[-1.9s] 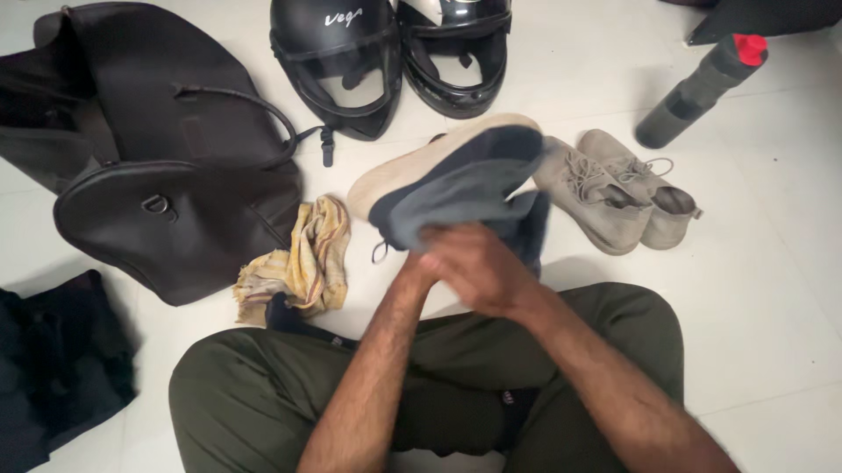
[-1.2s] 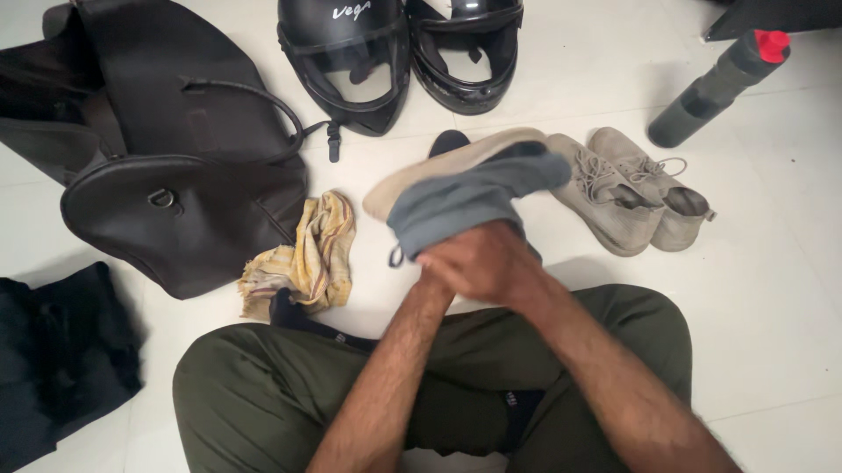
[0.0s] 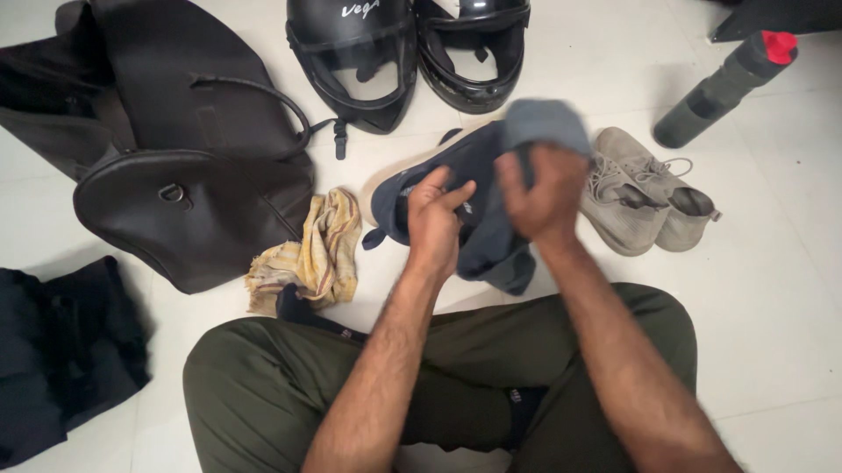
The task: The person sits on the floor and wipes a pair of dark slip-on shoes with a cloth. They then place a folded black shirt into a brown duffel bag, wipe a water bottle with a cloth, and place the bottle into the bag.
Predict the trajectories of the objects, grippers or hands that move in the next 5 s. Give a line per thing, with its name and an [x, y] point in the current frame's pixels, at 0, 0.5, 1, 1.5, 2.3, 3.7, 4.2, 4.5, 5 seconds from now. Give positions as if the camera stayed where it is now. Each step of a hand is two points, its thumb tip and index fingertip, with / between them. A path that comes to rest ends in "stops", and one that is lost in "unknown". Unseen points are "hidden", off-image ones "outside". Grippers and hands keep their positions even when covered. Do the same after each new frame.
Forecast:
navy slip-on shoe: [463, 171] [474, 143] [485, 123] [508, 124] [489, 109] [525, 133] [449, 150] [424, 185] [428, 210]
grey-blue cloth: [533, 164] [496, 161] [515, 184] [548, 154] [536, 165] [417, 255] [456, 274] [520, 197] [508, 189]
left hand: [472, 179]/[471, 168] [443, 164]/[447, 144] [446, 146]/[466, 134] [492, 167]/[490, 186] [442, 147]/[483, 149] [486, 163]/[488, 153] [468, 167]/[464, 153] [472, 189]/[472, 167] [511, 203]/[515, 184]
right hand: [503, 159]/[520, 152] [469, 199]/[476, 177] [494, 206]/[481, 203] [539, 175]/[535, 144] [504, 190]/[506, 158] [510, 173]/[452, 169] [493, 227]/[482, 183] [513, 224]/[544, 157] [487, 188]/[497, 129]

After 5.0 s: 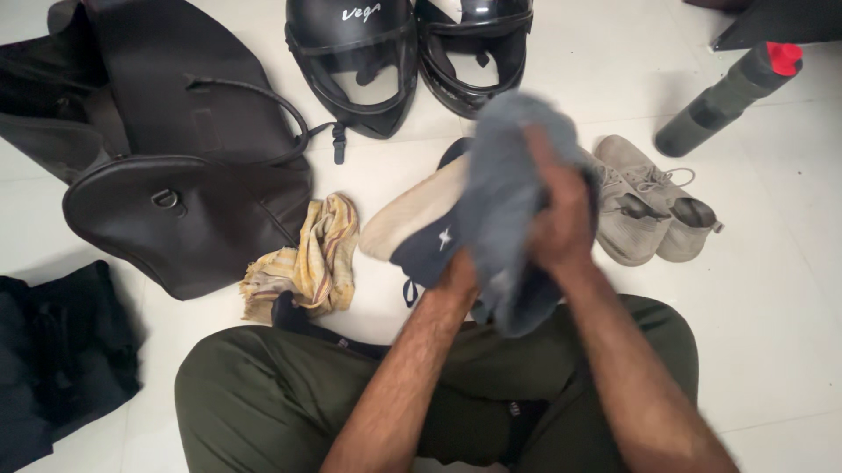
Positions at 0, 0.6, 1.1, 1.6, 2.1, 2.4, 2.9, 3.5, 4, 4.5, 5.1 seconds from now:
navy slip-on shoe: [432, 221] [457, 209] [466, 189] [470, 199] [455, 205] [445, 199] [433, 205] [432, 209] [440, 203] [458, 204] [520, 175]
grey-blue cloth: [513, 204] [557, 213] [565, 170] [566, 160] [547, 158] [502, 203] [499, 192] [497, 197] [503, 197] [543, 189] [477, 233]
left hand: [516, 216]/[519, 196] [505, 210]/[490, 242] [389, 183]/[455, 193] [416, 195]/[468, 201] [400, 179]/[473, 174] [395, 182]/[468, 171] [398, 180]/[466, 166] [406, 183]/[482, 183] [412, 175]/[462, 160] [460, 186]/[492, 173] [504, 188]/[519, 165]
right hand: [492, 201]/[503, 143] [522, 189]/[550, 121] [548, 170]/[588, 115] [559, 162]/[570, 148] [507, 167]/[522, 132] [464, 238]/[455, 205] [465, 234]/[458, 197] [452, 245]/[445, 213] [475, 240]/[470, 204] [521, 209]/[533, 177] [599, 168]/[549, 144]

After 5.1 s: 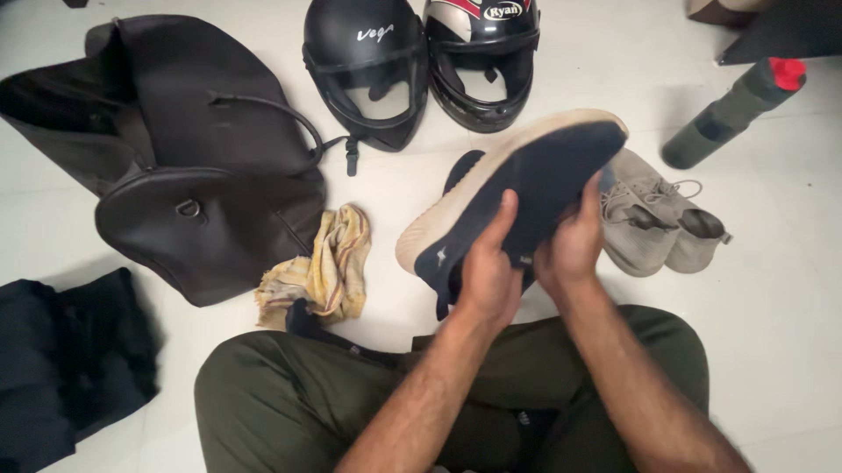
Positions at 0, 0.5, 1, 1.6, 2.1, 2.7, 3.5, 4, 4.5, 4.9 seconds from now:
navy slip-on shoe: [520, 184] [508, 160] [560, 166] [463, 209] [440, 222] [437, 245] [442, 237] [451, 219] [458, 216] [456, 200]
grey-blue cloth: [479, 241] [420, 281] [411, 291] [501, 273] [496, 248] [493, 210] [505, 222] [522, 245] [529, 192] [502, 196]
left hand: [504, 197]/[519, 174] [444, 183]/[492, 150] [489, 192]/[514, 190] [490, 214]/[491, 186] [512, 243]/[510, 232] [487, 224]/[494, 211] [509, 237]/[505, 212] [491, 220]/[485, 262] [463, 198]/[477, 218] [438, 189]/[467, 179]
right hand: [597, 176]/[548, 153] [525, 212]/[477, 189] [467, 264]/[478, 255] [531, 206]/[509, 208] [440, 328]/[442, 301] [486, 233]/[492, 225] [493, 255]/[504, 200] [523, 180]/[524, 169] [537, 168]/[529, 170] [482, 229]/[472, 199]

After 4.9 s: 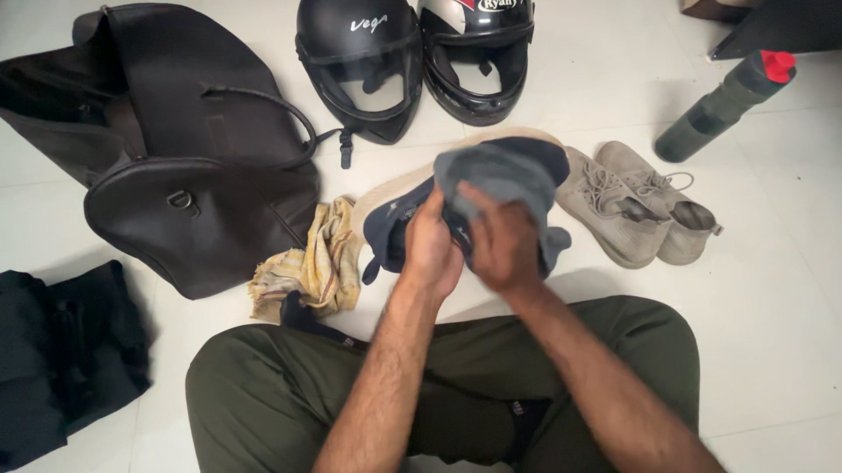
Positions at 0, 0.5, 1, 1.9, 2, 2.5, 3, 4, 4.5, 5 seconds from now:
navy slip-on shoe: [454, 191] [386, 138] [373, 166] [421, 210] [421, 204] [433, 206] stops
navy slip-on shoe: [430, 176] [430, 176] [430, 176] [430, 176] [430, 176] [488, 219] [491, 227] [525, 226] [484, 219] [517, 210]
grey-blue cloth: [500, 187] [560, 233] [539, 284] [535, 276] [549, 263] [554, 249] [525, 208] [537, 175] [505, 185] [570, 180]
left hand: [437, 179]/[465, 170] [317, 153]/[369, 121] [334, 178]/[374, 154] [441, 186]/[434, 186] [449, 191]/[417, 180] [511, 241]/[477, 249] [483, 221]/[502, 215] [484, 193]/[517, 189] [441, 186]/[483, 181] [489, 196]/[522, 189]
right hand: [480, 220]/[470, 189] [604, 158]/[603, 155] [519, 267]/[533, 229] [563, 261]/[568, 245] [574, 242]/[581, 233] [556, 218]/[558, 215] [492, 216]/[499, 210] [527, 177]/[541, 148] [489, 237]/[481, 207] [568, 163]/[573, 153]

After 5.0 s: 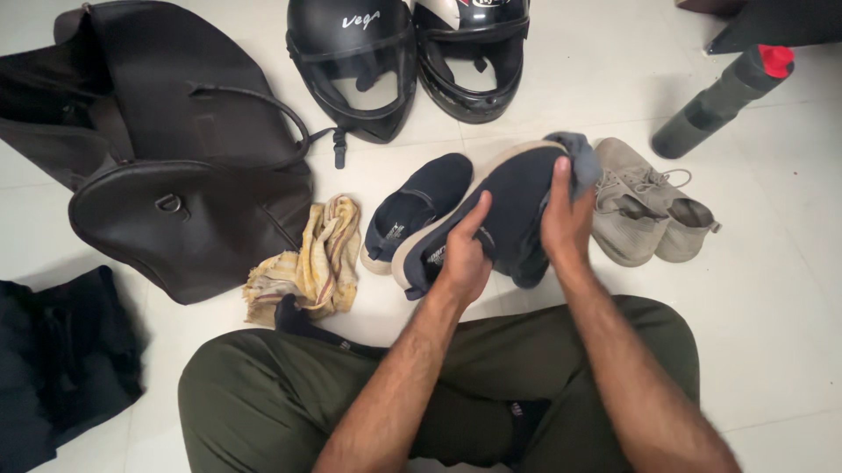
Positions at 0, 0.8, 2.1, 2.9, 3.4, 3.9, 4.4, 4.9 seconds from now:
navy slip-on shoe: [489, 210] [464, 194] [461, 218] [412, 225] [412, 219] [437, 206] [454, 203] [483, 221]
grey-blue cloth: [566, 177] [498, 184] [537, 184] [482, 236] [500, 254] [490, 226] [504, 252] [572, 168]
left hand: [482, 194]/[516, 187] [426, 187]/[458, 175] [517, 228]/[510, 197] [503, 224]/[500, 198] [509, 235]/[509, 206] [522, 223]/[519, 190] [507, 255]/[516, 225] [532, 259]/[531, 223]
right hand: [563, 160]/[569, 150] [492, 232]/[487, 184] [543, 194]/[526, 157] [484, 245]/[474, 211] [490, 232]/[487, 211] [483, 231]/[472, 210] [444, 278]/[427, 248] [588, 166]/[586, 141]

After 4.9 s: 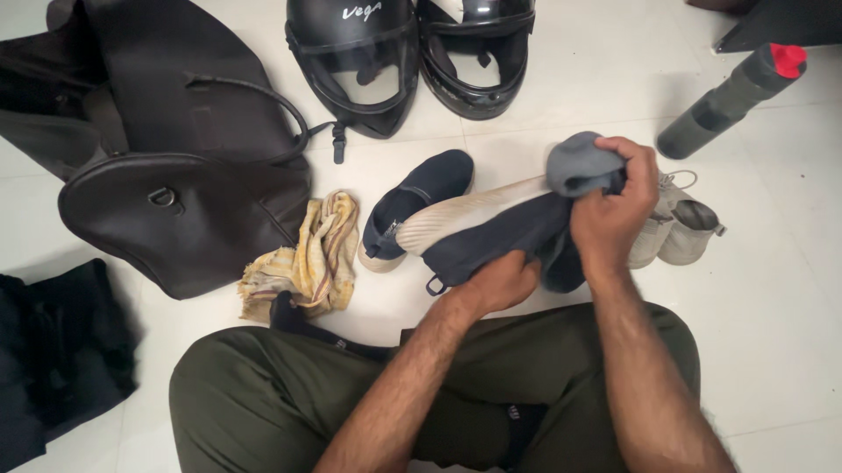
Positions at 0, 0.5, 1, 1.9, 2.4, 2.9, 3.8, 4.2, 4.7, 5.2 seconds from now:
navy slip-on shoe: [493, 230] [487, 211] [487, 162] [526, 196] [486, 157] [472, 165] [492, 213] [473, 182] [457, 224] [433, 218]
grey-blue cloth: [579, 171] [573, 171] [498, 196] [591, 149] [510, 188] [481, 227] [565, 150] [493, 204] [525, 187] [466, 250]
left hand: [534, 262]/[534, 226] [513, 252]/[506, 246] [433, 168]/[491, 161] [503, 183]/[549, 173] [450, 173]/[493, 157] [407, 177]/[480, 168] [458, 184]/[527, 182] [402, 177]/[484, 181] [517, 271]/[525, 230] [485, 279]/[481, 239]
right hand: [595, 170]/[595, 144] [596, 169]/[585, 135] [487, 221]/[469, 182] [587, 168]/[598, 116] [512, 198]/[523, 153] [476, 263]/[471, 207] [547, 182]/[544, 123] [465, 260]/[435, 211] [535, 206]/[510, 160] [414, 324]/[383, 296]

